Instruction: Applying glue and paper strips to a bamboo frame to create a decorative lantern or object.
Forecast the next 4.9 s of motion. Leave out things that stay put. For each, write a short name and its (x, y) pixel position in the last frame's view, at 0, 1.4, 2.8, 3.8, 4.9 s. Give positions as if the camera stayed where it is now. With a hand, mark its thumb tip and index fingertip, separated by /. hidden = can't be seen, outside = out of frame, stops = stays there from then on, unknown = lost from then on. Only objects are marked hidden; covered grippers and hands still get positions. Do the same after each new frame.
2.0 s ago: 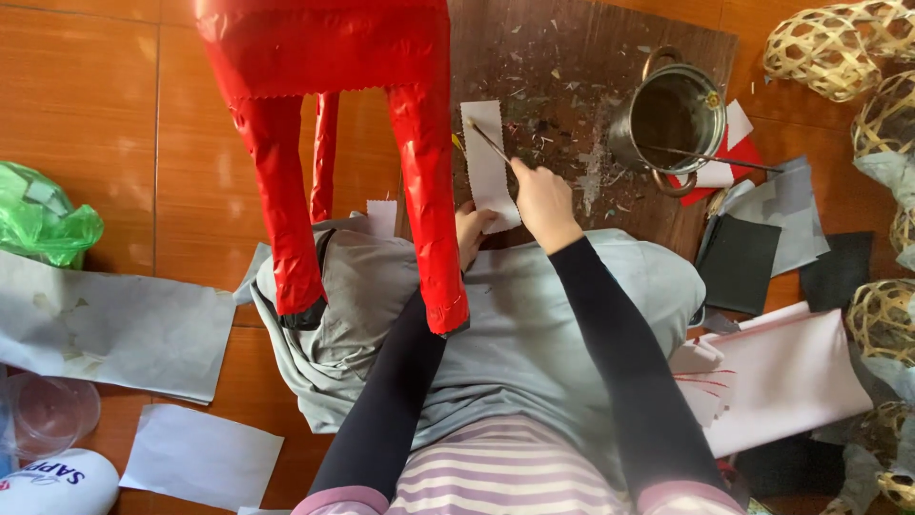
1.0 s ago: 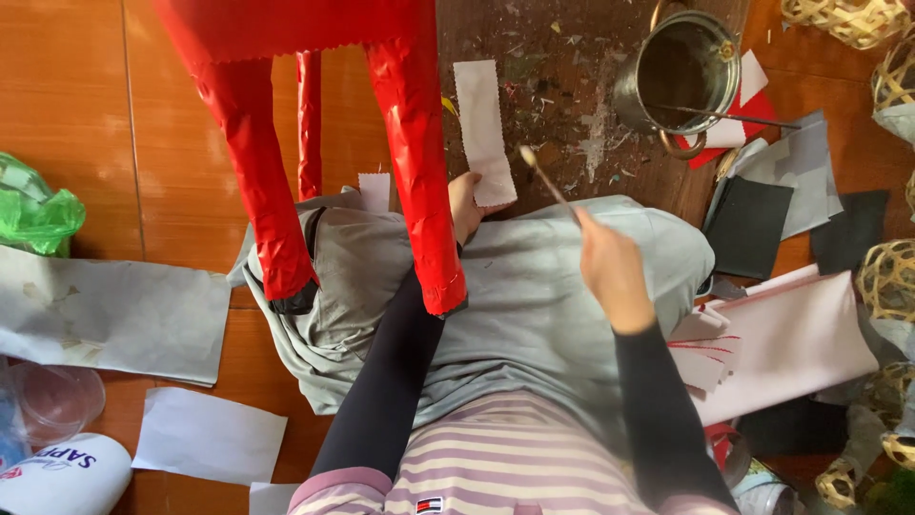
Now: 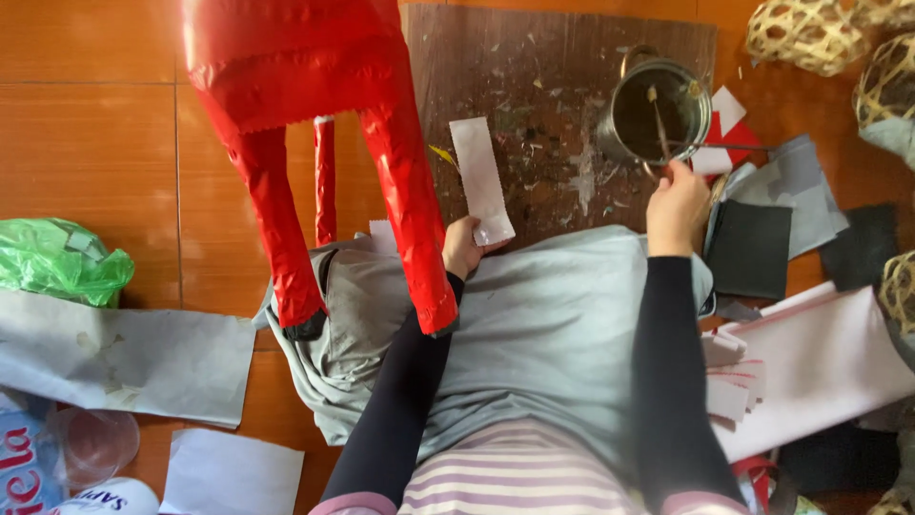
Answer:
red paper-covered bamboo horse: (300, 79) (300, 79) (304, 55) (289, 27) (263, 134)
single zigzag-edged paper strip: (480, 179) (517, 266) hidden hidden hidden
left hand: (478, 217)/(490, 215) (497, 330)/(505, 316) (178, 29)/outside (148, 107)/(160, 65) (248, 203)/(205, 165)
right hand: (663, 174)/(673, 155) (516, 224)/(517, 214) outside (414, 67)/(378, 34) (343, 180)/(335, 167)

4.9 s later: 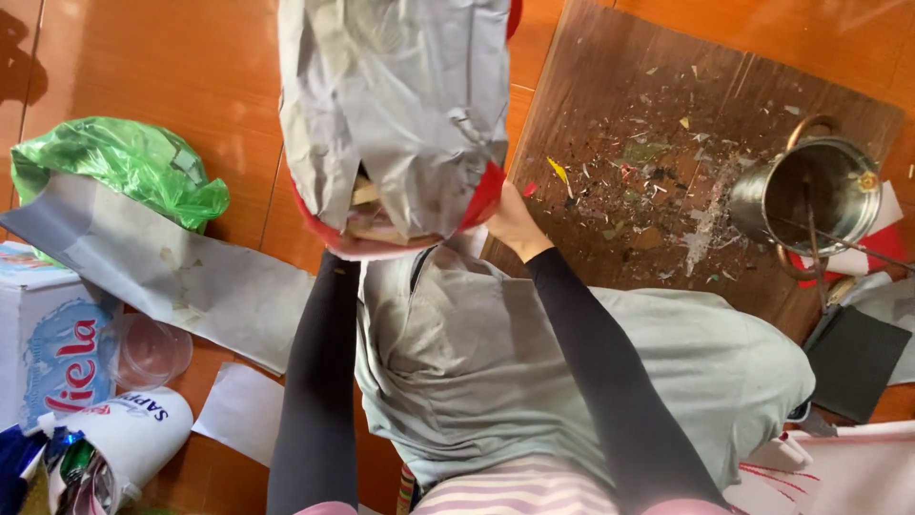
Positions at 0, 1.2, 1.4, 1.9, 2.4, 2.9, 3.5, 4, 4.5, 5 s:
red paper-covered bamboo horse: (396, 129) (413, 122) (416, 115) (352, 100) stops
small bunch of pink-and-red paper strips: hidden hidden hidden hidden hidden (720, 480) (738, 487) (807, 485) (707, 296) (577, 315)
left hand: (363, 195)/(336, 149) (315, 199)/(301, 181) (319, 190)/(310, 176) (291, 213)/(291, 216) (546, 247)/(550, 233) (527, 239)/(527, 234) (611, 423)/(613, 408) (609, 364)/(621, 344) (617, 314)/(653, 324) (544, 246)/(603, 254)
right hand: (465, 202)/(463, 187) (499, 235)/(510, 193) (501, 243)/(512, 198) (542, 267)/(542, 251) (646, 309)/(658, 289) (762, 469)/(763, 465) outside/(791, 510) outside (690, 404)/(694, 388) (572, 419)/(567, 406)

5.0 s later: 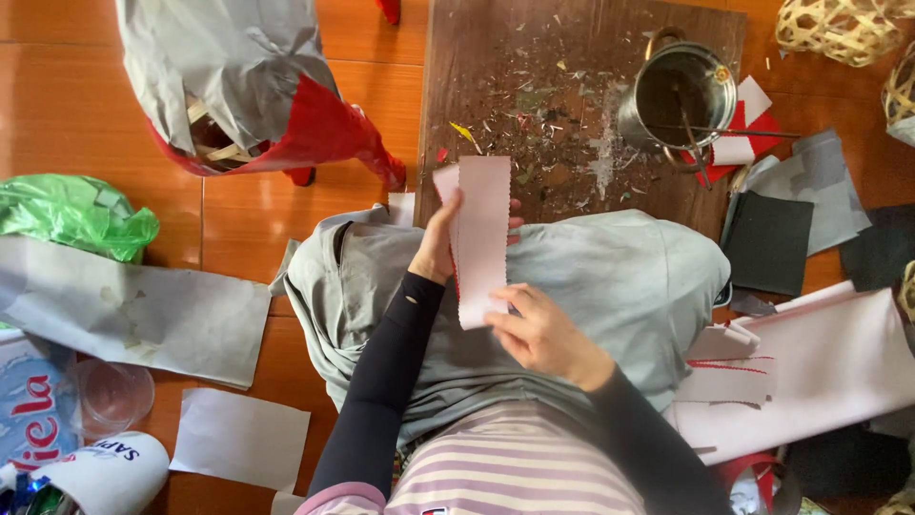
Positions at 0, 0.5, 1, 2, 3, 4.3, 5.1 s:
small bunch of pink-and-red paper strips: (482, 236) (502, 262) (510, 262) (472, 248) (467, 233) (462, 238) (461, 226)
left hand: (438, 185)/(499, 182) (506, 229)/(539, 243) (487, 234)/(546, 231) (477, 213)/(484, 202) (451, 195)/(457, 181) (447, 199)/(455, 192) (444, 190)/(451, 184)
right hand: (498, 327)/(487, 313) (540, 223)/(546, 206) (551, 216)/(554, 211) (596, 221)/(598, 208) (665, 390)/(652, 392) (708, 271)/(729, 264) (591, 409)/(584, 401)

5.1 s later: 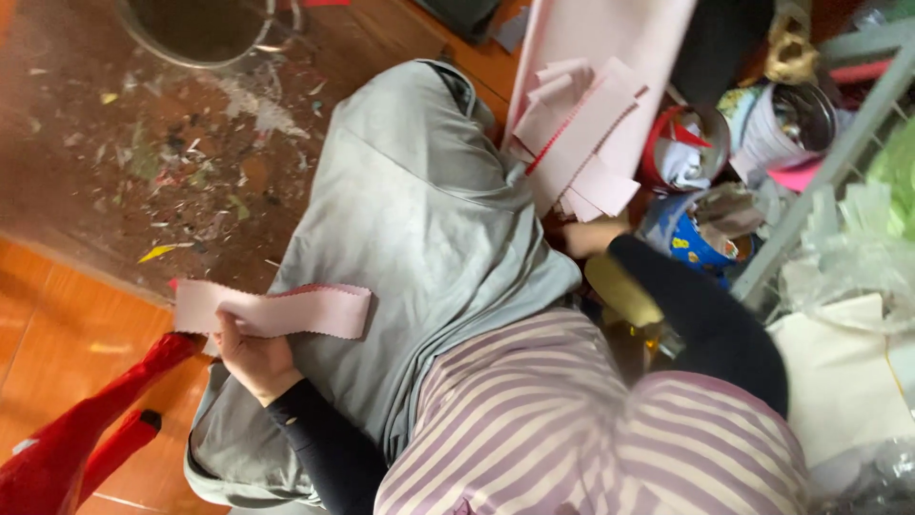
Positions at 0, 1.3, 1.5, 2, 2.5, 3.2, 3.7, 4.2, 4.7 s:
small bunch of pink-and-red paper strips: (272, 310) (367, 297) (370, 299) (361, 359) (322, 333) (448, 232) (456, 229) stops
large folded pink paper with cut strips: (600, 93) hidden hidden hidden hidden (672, 53) (657, 75) (697, 69) (722, 80)
left hand: (218, 316)/(217, 304) (341, 316)/(317, 279) (211, 393)/(171, 390) (331, 458)/(323, 437) (303, 422)/(315, 372) (437, 227)/(461, 219) (442, 225)/(465, 215) (448, 228)/(468, 216) (451, 230)/(472, 221)
right hand: (548, 251)/(541, 247) (412, 297)/(380, 268) (396, 304)/(364, 278) (381, 342)/(338, 328) (368, 332)/(325, 295) (664, 146)/(692, 132) (656, 155)/(668, 151) (721, 122)/(726, 106) (761, 131)/(784, 119)

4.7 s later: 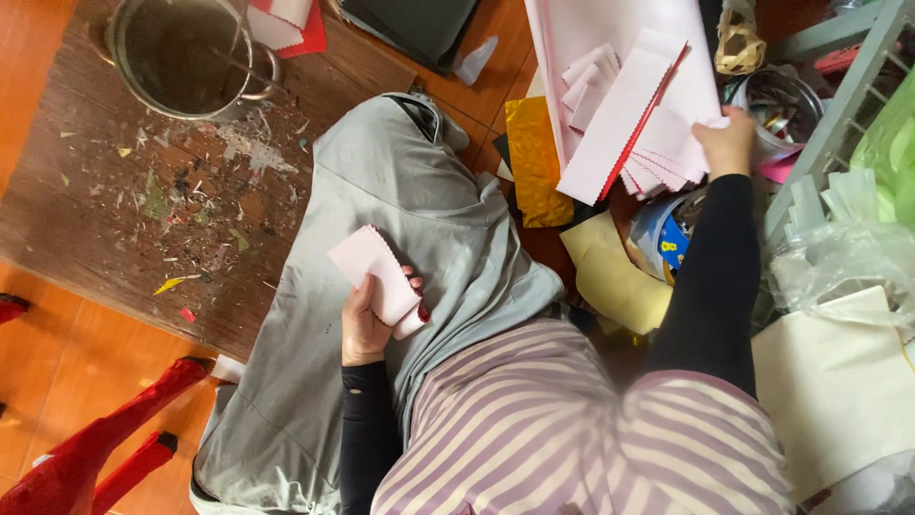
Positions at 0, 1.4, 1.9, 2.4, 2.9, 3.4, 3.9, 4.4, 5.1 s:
small bunch of pink-and-red paper strips: (379, 275) (394, 297) (310, 298) (246, 341) (222, 370) (236, 374) (251, 368) (229, 366) (219, 389)
black-handled pinking shears: hidden hidden hidden (367, 195) (256, 438) (254, 445) (270, 423) (184, 357) (266, 493)
large folded pink paper with cut strips: (629, 86) (577, 48) stops
left hand: (366, 273)/(392, 260) (382, 297)/(403, 279) (280, 306)/(296, 276) (219, 345)/(220, 326) (205, 387)/(164, 346) (233, 389)/(172, 348) (248, 379)/(218, 339) (230, 373)/(182, 338) (171, 383)/(193, 325)
right hand: (694, 125)/(717, 109) (488, 185)/(479, 164) (510, 183)/(495, 161) (411, 232)/(374, 150) (354, 448)/(278, 390) (323, 427)/(299, 400) (323, 419)/(311, 386) (269, 385)/(193, 330) (310, 435)/(264, 454)

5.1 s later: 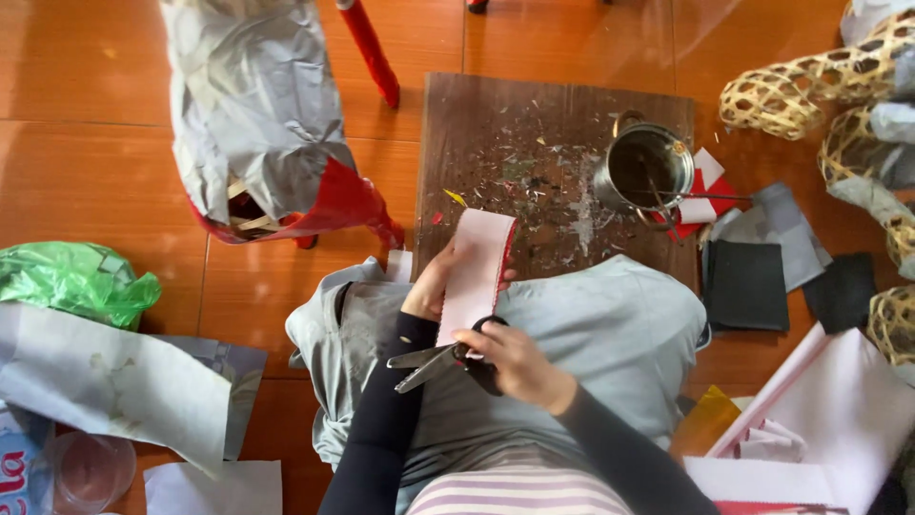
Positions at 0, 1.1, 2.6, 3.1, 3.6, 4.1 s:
thin glue brush: (658, 193) (658, 193) (658, 193) (650, 181) (610, 197) (506, 207)
small bunch of pink-and-red paper strips: (476, 276) (488, 302) (485, 212) (479, 202) (490, 206) (469, 205)
black-handled pinking shears: (455, 355) (569, 311) (587, 215) stops
left hand: (465, 241)/(496, 237) (496, 294)/(520, 267) (474, 249)/(473, 233) (466, 242)/(458, 212) (466, 244)/(459, 238) (458, 242)/(458, 239)
right hand: (466, 360)/(457, 334) (623, 344)/(546, 318) (523, 191)/(534, 176) (656, 196)/(658, 172) (610, 216)/(604, 204) (523, 232)/(518, 214)

